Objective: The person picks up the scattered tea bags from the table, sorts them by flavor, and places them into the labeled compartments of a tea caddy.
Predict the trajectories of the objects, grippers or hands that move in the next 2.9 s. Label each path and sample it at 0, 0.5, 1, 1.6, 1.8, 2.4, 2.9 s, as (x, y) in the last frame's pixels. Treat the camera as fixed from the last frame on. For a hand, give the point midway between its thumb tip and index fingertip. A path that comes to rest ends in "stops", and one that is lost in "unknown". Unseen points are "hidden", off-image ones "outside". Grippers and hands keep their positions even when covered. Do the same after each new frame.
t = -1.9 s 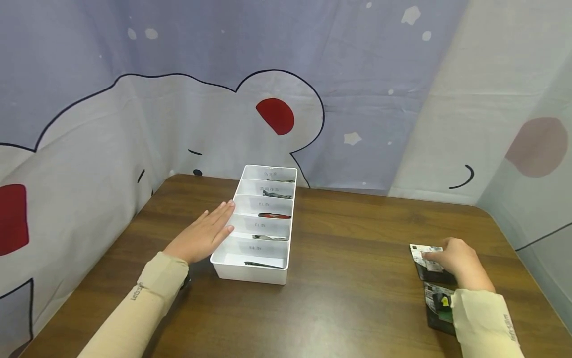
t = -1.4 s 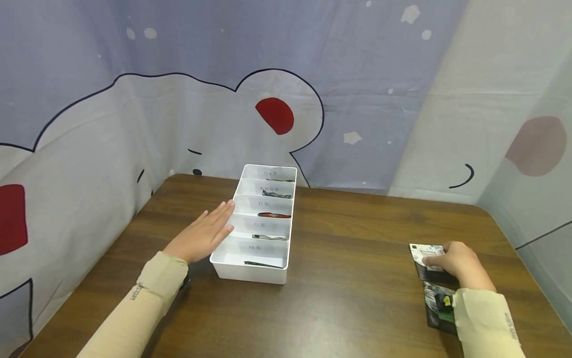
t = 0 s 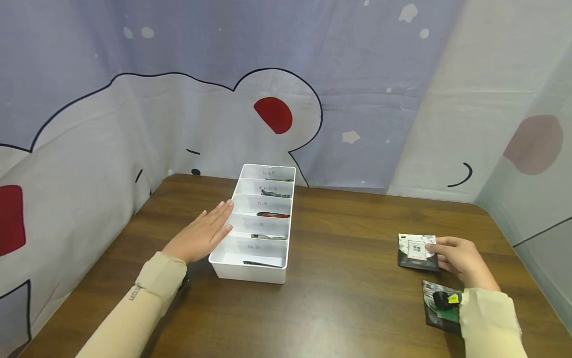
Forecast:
black tea bag packet with white label: (417, 252) (404, 248) (387, 243) (365, 229) (357, 224) (334, 211) (314, 205)
right hand: (423, 244) (409, 240) (395, 234) (376, 223) (368, 220) (345, 208) (327, 203)

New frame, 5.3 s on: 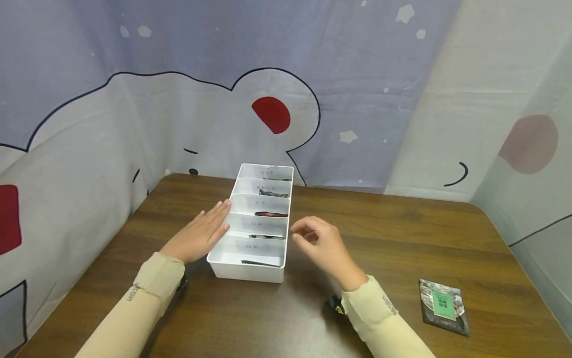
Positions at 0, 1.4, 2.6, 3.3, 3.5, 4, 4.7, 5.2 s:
black tea bag packet with green label: (443, 306) (443, 306) (441, 305) (439, 299) (437, 296) (430, 290) (403, 269) (379, 256)
right hand: (290, 233) (377, 243) (434, 287) (435, 286) (433, 282) (429, 267) (405, 252) (384, 241)

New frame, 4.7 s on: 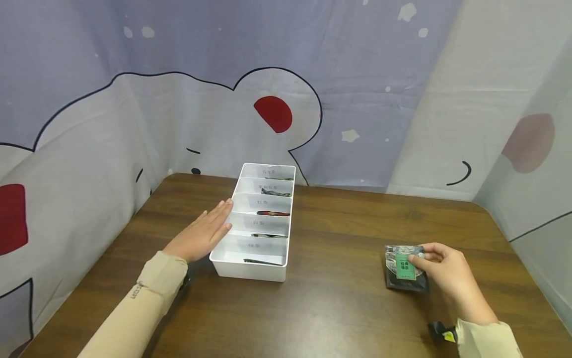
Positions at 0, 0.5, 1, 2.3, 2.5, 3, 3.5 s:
black tea bag packet with green label: (406, 268) (381, 255) (348, 239) (273, 234) (269, 239) (261, 245) (262, 259)
right hand: (407, 251) (387, 240) (358, 230) (289, 228) (283, 232) (272, 237) unknown

